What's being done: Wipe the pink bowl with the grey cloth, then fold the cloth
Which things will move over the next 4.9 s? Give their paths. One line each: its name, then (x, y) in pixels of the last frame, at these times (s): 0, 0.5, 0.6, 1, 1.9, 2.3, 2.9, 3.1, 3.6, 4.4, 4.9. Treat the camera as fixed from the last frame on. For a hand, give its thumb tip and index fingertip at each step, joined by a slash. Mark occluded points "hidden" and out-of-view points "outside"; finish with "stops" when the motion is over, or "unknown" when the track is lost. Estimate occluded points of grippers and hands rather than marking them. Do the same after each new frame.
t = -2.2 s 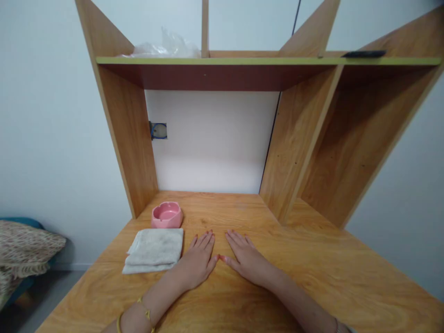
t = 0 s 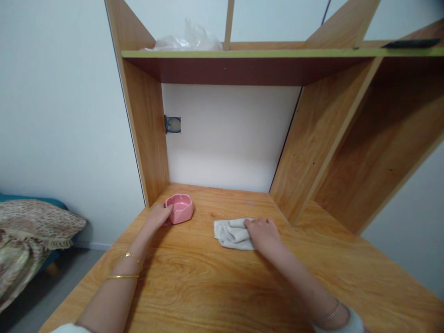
pink faceted bowl: (180, 208) (205, 211) (209, 216) (213, 222) (223, 238) (231, 220) (230, 222) (231, 223) (229, 222) (224, 239) (235, 217)
grey cloth: (234, 234) (247, 233) (249, 231) (230, 226) (239, 240) (242, 235) (243, 238) (244, 238) (243, 241) (241, 246) (243, 241)
left hand: (172, 207)/(174, 209) (196, 207)/(197, 216) (199, 210)/(200, 220) unknown
right hand: (251, 228)/(244, 230) (261, 224)/(257, 223) (264, 218)/(259, 215) (241, 228)/(231, 220) (236, 232)/(228, 231) (241, 225)/(239, 216) (241, 225)/(251, 206) (242, 223)/(254, 204) (235, 225)/(249, 207) (238, 234)/(241, 204) (244, 222)/(249, 203)

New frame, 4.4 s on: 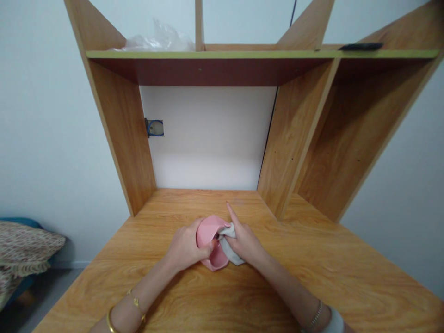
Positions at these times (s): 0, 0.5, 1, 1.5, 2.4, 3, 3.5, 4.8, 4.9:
pink faceted bowl: (213, 241) (222, 217) (219, 222) (218, 236) (217, 221) (217, 230) (215, 237) (218, 230) (217, 232)
grey cloth: (231, 246) (233, 241) (234, 249) (238, 249) (230, 251) (234, 254) stops
left hand: (212, 242)/(209, 220) (222, 243)/(204, 209) (223, 245)/(206, 211) (217, 251)/(209, 214) (222, 243)/(203, 209) (221, 248)/(208, 214) (214, 242)/(206, 213) (218, 250)/(207, 216) (217, 250)/(206, 214)
right hand: (226, 235)/(228, 204) (232, 222)/(236, 202) (226, 225)/(240, 204) (229, 226)/(240, 199) (228, 226)/(236, 204) (229, 226)/(240, 200) (230, 231)/(234, 204) (231, 225)/(239, 201) (230, 228)/(237, 202)

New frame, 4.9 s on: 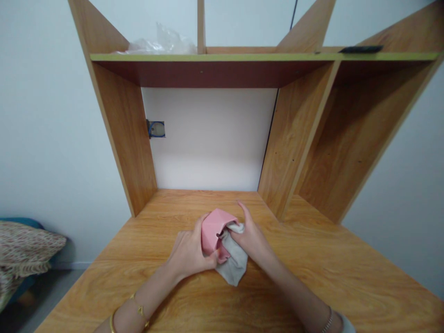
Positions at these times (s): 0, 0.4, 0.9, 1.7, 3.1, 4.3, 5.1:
pink faceted bowl: (218, 233) (218, 230) (220, 222) (215, 237) (216, 241) (218, 240) (219, 226)
left hand: (218, 252)/(207, 215) (214, 238)/(201, 209) (222, 244)/(205, 210) (215, 243)/(207, 210) (214, 247)/(210, 213) (215, 255)/(213, 212) (221, 248)/(207, 209)

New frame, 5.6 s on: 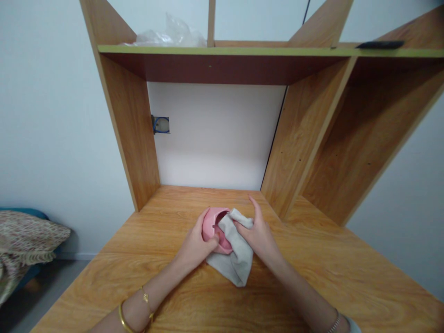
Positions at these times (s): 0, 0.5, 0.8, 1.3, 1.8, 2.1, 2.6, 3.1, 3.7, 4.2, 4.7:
pink faceted bowl: (216, 229) (192, 208) (186, 202) (224, 220) (264, 209) (268, 213) (266, 216) (260, 214) (267, 215) stops
grey cloth: (234, 252) (224, 246) (217, 252) (221, 258) (221, 258) (221, 258) (218, 255) (221, 255) (234, 256) (236, 256) (246, 261)
left hand: (216, 236)/(209, 209) (188, 210)/(186, 207) (181, 205)/(179, 206) (223, 233)/(205, 204) (203, 226)/(208, 219) (196, 220)/(193, 222) (201, 223)/(190, 230) (205, 234)/(200, 233) (220, 228)/(217, 228) (223, 238)/(222, 237) (224, 245)/(224, 247)
right hand: (237, 222)/(249, 198) (224, 229)/(234, 209) (222, 236)/(217, 236) (235, 224)/(231, 207) (278, 210)/(275, 199) (281, 212)/(279, 203) (278, 213)/(276, 206) (262, 208)/(258, 203) (233, 234)/(224, 226) (241, 242)/(234, 241) (249, 249)/(251, 246)

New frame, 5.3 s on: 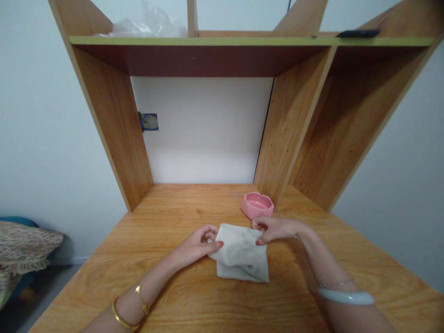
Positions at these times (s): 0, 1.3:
grey cloth: (241, 253) (274, 241)
left hand: (223, 244)/(222, 239) (209, 240)/(217, 237)
right hand: (259, 247)/(257, 235) (283, 213)/(277, 213)

